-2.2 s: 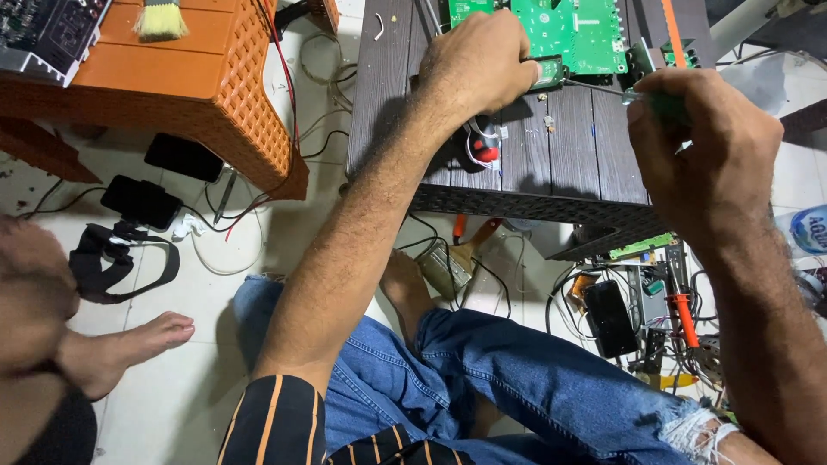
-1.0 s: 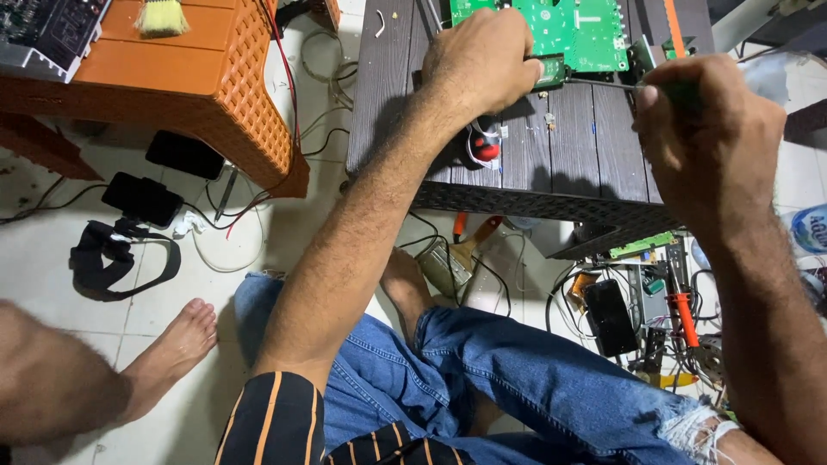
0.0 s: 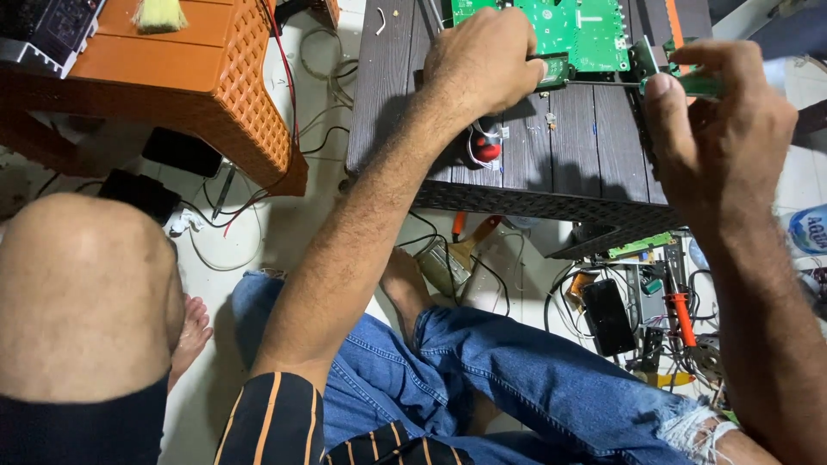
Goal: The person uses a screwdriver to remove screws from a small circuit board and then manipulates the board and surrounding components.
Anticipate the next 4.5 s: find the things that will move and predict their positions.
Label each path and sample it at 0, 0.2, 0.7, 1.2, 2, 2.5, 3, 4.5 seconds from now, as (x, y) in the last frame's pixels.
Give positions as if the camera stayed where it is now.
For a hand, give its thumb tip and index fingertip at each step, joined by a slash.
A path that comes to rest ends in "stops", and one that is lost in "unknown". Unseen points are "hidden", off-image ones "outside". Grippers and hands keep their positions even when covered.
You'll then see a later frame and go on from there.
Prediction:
green-handled screwdriver: (645, 87) (635, 89) (629, 94) (641, 90) (641, 94) (640, 96) (637, 100) (634, 105)
left hand: (526, 60)/(516, 77) (525, 59)/(514, 79) (528, 60)/(513, 74) (528, 59)/(510, 71) (526, 58)/(510, 64) (525, 59)/(509, 63) (526, 59)/(508, 61) (531, 61)/(521, 59)
right hand: (672, 70)/(689, 65) (639, 75)/(665, 80) (637, 82)/(651, 93) (649, 88)/(667, 81) (627, 78)/(661, 112) (624, 82)/(661, 109) (613, 89)/(656, 109) (620, 103)/(660, 110)

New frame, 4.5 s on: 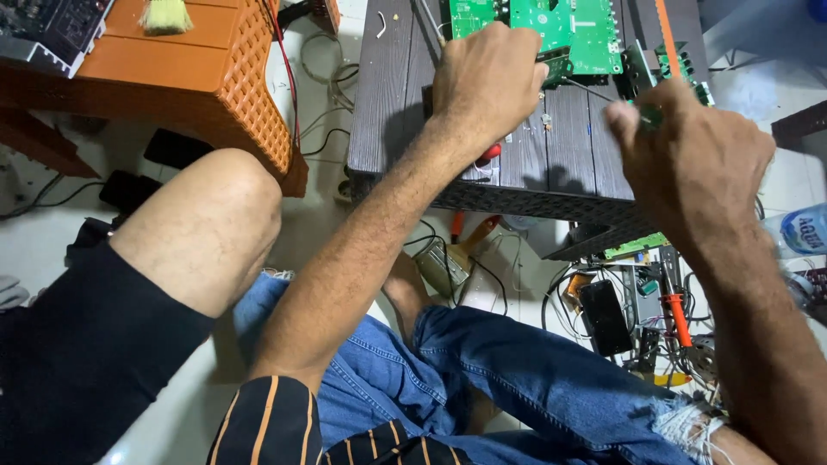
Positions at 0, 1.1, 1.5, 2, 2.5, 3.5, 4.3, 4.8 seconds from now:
narrow green circuit board with white cables: (552, 63) (559, 55) (560, 55) (558, 53) (566, 59) stops
green-handled screwdriver: (631, 108) (630, 109) (644, 113) (625, 108) (617, 111) (624, 111) (614, 116) (601, 111)
left hand: (530, 65)/(520, 63) (538, 63)/(534, 57) (542, 63)/(537, 55) (543, 62)/(535, 69) (550, 69)/(541, 67) stops
right hand: (617, 107)/(656, 114) (624, 106)/(656, 146) (623, 115)/(664, 113) (638, 107)/(637, 150) (623, 114)/(635, 145) (633, 106)/(614, 129) (607, 121)/(615, 125) (603, 117)/(596, 145)

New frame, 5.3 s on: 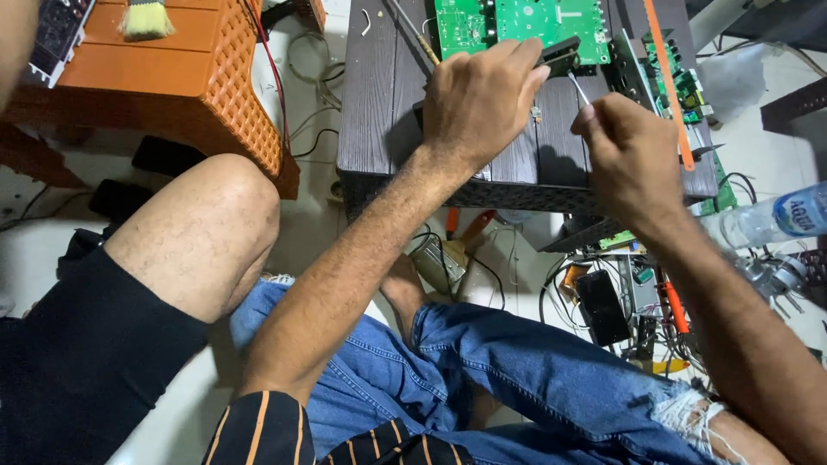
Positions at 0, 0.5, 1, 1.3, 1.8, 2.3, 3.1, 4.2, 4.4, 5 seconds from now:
narrow green circuit board with white cables: (554, 54) (551, 58) (557, 46) (561, 50) (571, 43) (575, 37) (575, 39) (526, 55) (532, 61) (498, 54)
green-handled screwdriver: (588, 103) (594, 105) (603, 96) (599, 97) (607, 92) (610, 85) (605, 90) (567, 122) (570, 122) (575, 133)
left hand: (537, 65)/(533, 57) (547, 69)/(527, 59) (548, 58)/(543, 31) (550, 60)/(550, 35) (560, 60)/(556, 27) (565, 54)/(559, 20) (565, 55)/(564, 23) outside/(555, 18) (502, 7)/(546, 14) (492, 23)/(509, 17)
right hand: (586, 112)/(579, 133) (593, 116)/(581, 138) (608, 101)/(607, 112) (600, 111)/(592, 124) (610, 102)/(608, 110) (615, 98)/(611, 107) (605, 99)/(585, 115) (552, 134)/(547, 126) (557, 132)/(550, 138) (577, 150)/(575, 124)

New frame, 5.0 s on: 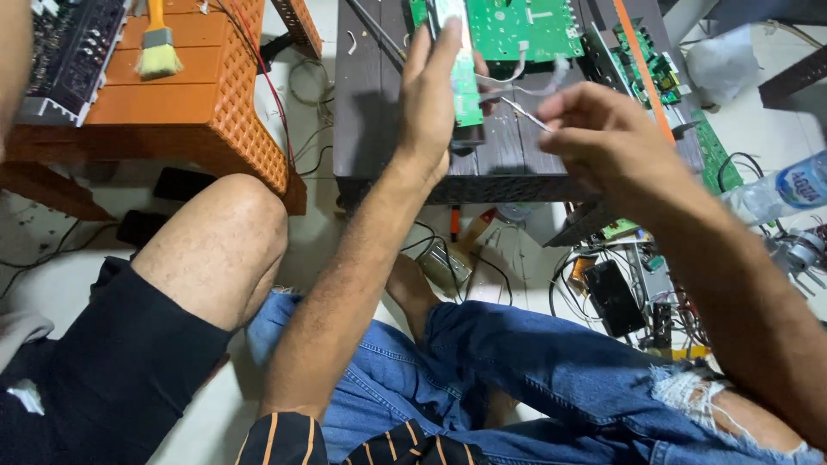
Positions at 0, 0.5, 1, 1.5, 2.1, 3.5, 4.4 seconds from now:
narrow green circuit board with white cables: (461, 58) (450, 49) (464, 58) (477, 61) (479, 67) (491, 67) (430, 39)
green-handled screwdriver: (543, 125) (585, 147) (515, 128) (515, 131) (507, 137) (500, 139) (613, 75)
left hand: (450, 30)/(469, 24) (422, 4)/(466, 26) (431, 9)/(479, 38) (444, 12)/(492, 46) (455, 28)/(497, 61) (480, 31)/outside outside/(451, 22)
right hand: (546, 142)/(542, 117) (548, 137)/(544, 124) (539, 131)/(530, 129) (538, 139)/(534, 131) (524, 140)/(516, 141) (509, 148)/(523, 161) (605, 86)/(603, 98)

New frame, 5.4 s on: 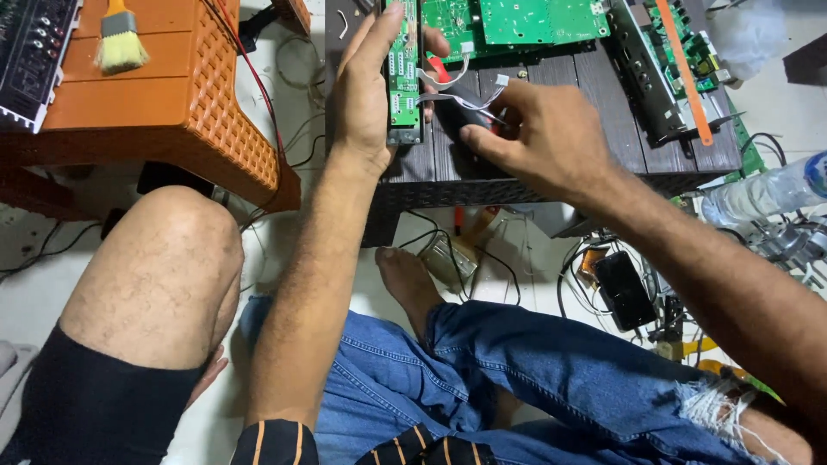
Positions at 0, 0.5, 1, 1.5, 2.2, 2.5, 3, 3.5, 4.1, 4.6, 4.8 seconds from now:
narrow green circuit board with white cables: (404, 62) (399, 66) (415, 71) (421, 69) (412, 71) (411, 73) (416, 69) (423, 70) (429, 72) stops
green-handled screwdriver: (501, 121) (579, 76) hidden hidden (464, 95) (462, 92) (515, 96) (536, 110) (516, 110) (532, 102) (531, 104)
long screwdriver with red and black handle: (450, 93) (496, 48) (482, 86) (473, 76) (470, 69) (475, 70) (482, 72) (371, 58) stops
left hand: (390, 14)/(426, 22) (380, 16)/(420, 20) (410, 38)/(444, 24) (397, 39)/(448, 27) (388, 47)/(435, 25) (389, 46)/(434, 26) (399, 45)/(439, 28) (403, 47)/(442, 39) (414, 50)/(446, 43) (411, 45)/(443, 57) (415, 47)/(446, 63)
right hand: (475, 130)/(502, 120) (539, 79)/(548, 48) (505, 109)/(508, 79) (484, 107)/(496, 101) (494, 88)/(492, 91) (493, 101)/(496, 99) (508, 98)/(502, 84) (519, 116)/(519, 95) (518, 114)/(517, 109) (543, 113)/(543, 107) (545, 118)/(548, 113)

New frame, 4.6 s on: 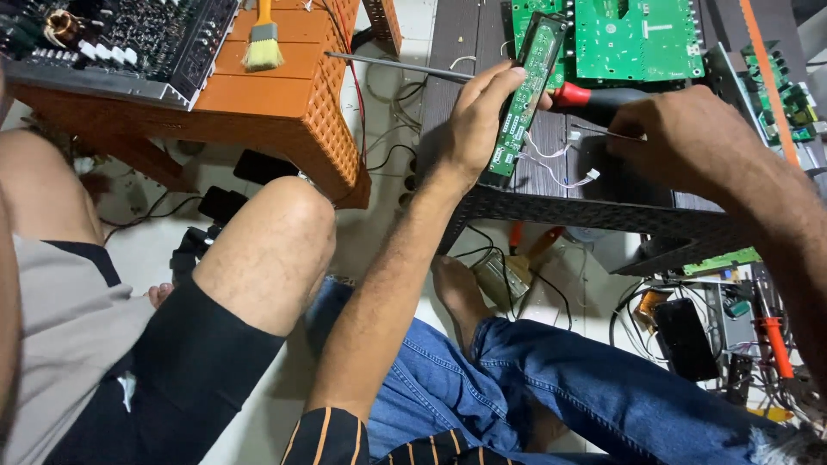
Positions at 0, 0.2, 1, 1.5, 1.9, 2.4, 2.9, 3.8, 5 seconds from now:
narrow green circuit board with white cables: (527, 97) (529, 99) (536, 107) (532, 107) (532, 105) (535, 107) stops
green-handled screwdriver: (615, 136) (614, 138) (574, 104) (562, 102) (563, 105) (566, 106) (567, 109) (643, 137) (625, 151)
left hand: (516, 74)/(543, 87) (519, 76)/(545, 92) (531, 83)/(552, 95) (530, 83)/(546, 101) (535, 83)/(543, 109) (536, 88)/(544, 111) (533, 83)/(541, 111) (525, 82)/(545, 108) (537, 93)/(554, 104)
right hand: (626, 147)/(626, 141) (627, 152)/(630, 147) (551, 109)/(561, 106) (544, 113)/(557, 109) (543, 117)/(561, 117) (545, 115)/(562, 126) (541, 115)/(560, 123) (645, 152)/(623, 131) (624, 162)/(615, 144)

